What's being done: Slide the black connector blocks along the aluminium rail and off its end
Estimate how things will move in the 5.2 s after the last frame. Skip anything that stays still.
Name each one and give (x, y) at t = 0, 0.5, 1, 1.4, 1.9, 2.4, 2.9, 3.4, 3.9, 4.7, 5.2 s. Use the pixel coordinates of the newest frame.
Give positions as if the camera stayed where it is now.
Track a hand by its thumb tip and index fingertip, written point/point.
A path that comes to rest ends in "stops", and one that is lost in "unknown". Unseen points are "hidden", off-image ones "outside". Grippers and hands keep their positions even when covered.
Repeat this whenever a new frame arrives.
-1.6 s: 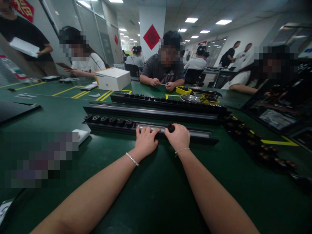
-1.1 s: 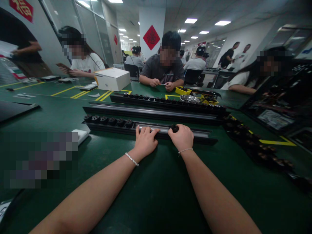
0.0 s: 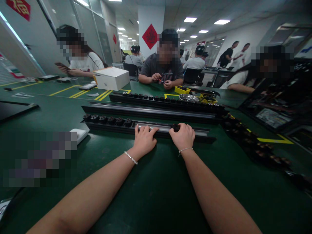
black connector block: (176, 128) (177, 128) (179, 128) (182, 127) (183, 128) (185, 128) (187, 128) (188, 128) (189, 129) (192, 129) (193, 129)
right hand: (173, 129)/(177, 126) (175, 129)/(179, 127) (177, 129)/(180, 127) (178, 129)/(183, 124) (181, 130)/(185, 127) (182, 130)/(187, 128) (183, 130)/(188, 126) (185, 130)/(189, 126) (186, 130)/(190, 125) (189, 131)/(192, 125) (191, 131)/(194, 126)

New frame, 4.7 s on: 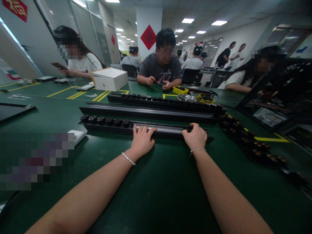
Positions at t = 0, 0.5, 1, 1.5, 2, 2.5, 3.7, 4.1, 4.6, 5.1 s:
black connector block: (190, 129) (191, 129) (193, 129) (195, 129) (197, 129) (199, 129) (202, 130) (204, 131) (205, 131) (207, 131)
right hand: (187, 130)/(190, 125) (189, 131)/(192, 126) (190, 131)/(194, 126) (192, 130)/(196, 126) (194, 131)/(198, 126) (195, 131)/(199, 126) (197, 131)/(204, 127) (197, 131)/(204, 129) (199, 132)/(206, 128) (201, 132)/(207, 129)

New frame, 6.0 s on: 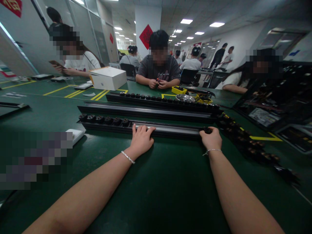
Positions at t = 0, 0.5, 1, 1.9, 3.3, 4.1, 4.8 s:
black connector block: (208, 131) (236, 136) hidden hidden hidden hidden hidden
black connector block: (125, 122) (125, 122) (125, 122) (125, 122) (129, 123) (133, 124) (133, 123)
left hand: (151, 138)/(155, 128) (151, 138)/(155, 129) (151, 137)/(155, 129) (153, 137)/(155, 127) (136, 128)/(124, 118) (135, 127)/(128, 120) (133, 126)/(130, 120)
right hand: (202, 132)/(208, 129) (227, 137)/(236, 134) unknown

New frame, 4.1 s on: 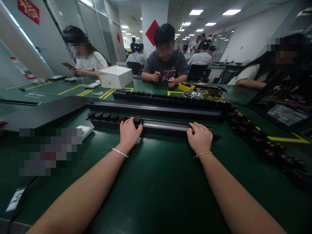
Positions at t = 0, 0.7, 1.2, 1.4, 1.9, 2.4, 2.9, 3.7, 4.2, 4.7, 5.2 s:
black connector block: (137, 121) (138, 121) (139, 121) (139, 120) (141, 120) (142, 121) (143, 121) (146, 121) (147, 121) stops
left hand: (140, 125)/(133, 118) (138, 123)/(135, 118) (139, 122)/(137, 118) (139, 122)/(137, 119) (140, 122)/(138, 119) (141, 122)/(139, 119) (141, 123)/(139, 119) (142, 123)/(142, 121) (142, 123)/(143, 121) stops

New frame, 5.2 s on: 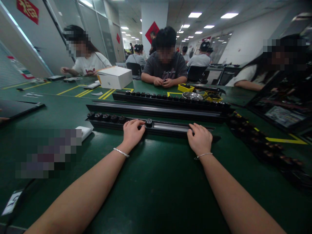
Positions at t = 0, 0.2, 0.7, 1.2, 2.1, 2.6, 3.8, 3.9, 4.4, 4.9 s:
black connector block: (149, 123) (150, 123) (150, 123) (152, 123) (156, 123) (157, 124) (162, 125) stops
left hand: (143, 126)/(145, 124) (143, 127)/(146, 124) (143, 127)/(146, 124) (146, 128)/(148, 124) (150, 134)/(152, 125) (150, 135)/(153, 126) (152, 134)/(156, 126) stops
right hand: (190, 130)/(189, 125) (190, 130)/(189, 125) (190, 130)/(189, 125) (190, 130)/(189, 125) (190, 130)/(189, 125) (190, 130)/(189, 125) (171, 137)/(165, 128) stops

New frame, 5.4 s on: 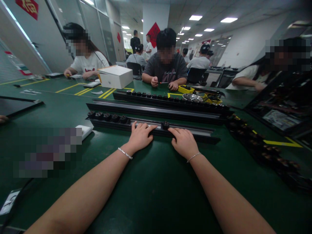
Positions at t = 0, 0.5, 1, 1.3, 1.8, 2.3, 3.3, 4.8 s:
black connector block: (165, 125) (168, 126) (171, 126) (172, 126) (173, 126) (176, 126) (179, 128) (185, 129)
right hand: (175, 138)/(169, 130) (177, 138)/(172, 130) (180, 137)/(174, 130) (180, 137)/(175, 130) (180, 137)/(175, 130) (183, 137)/(178, 131) (185, 137)/(181, 132) (184, 132)/(186, 130)

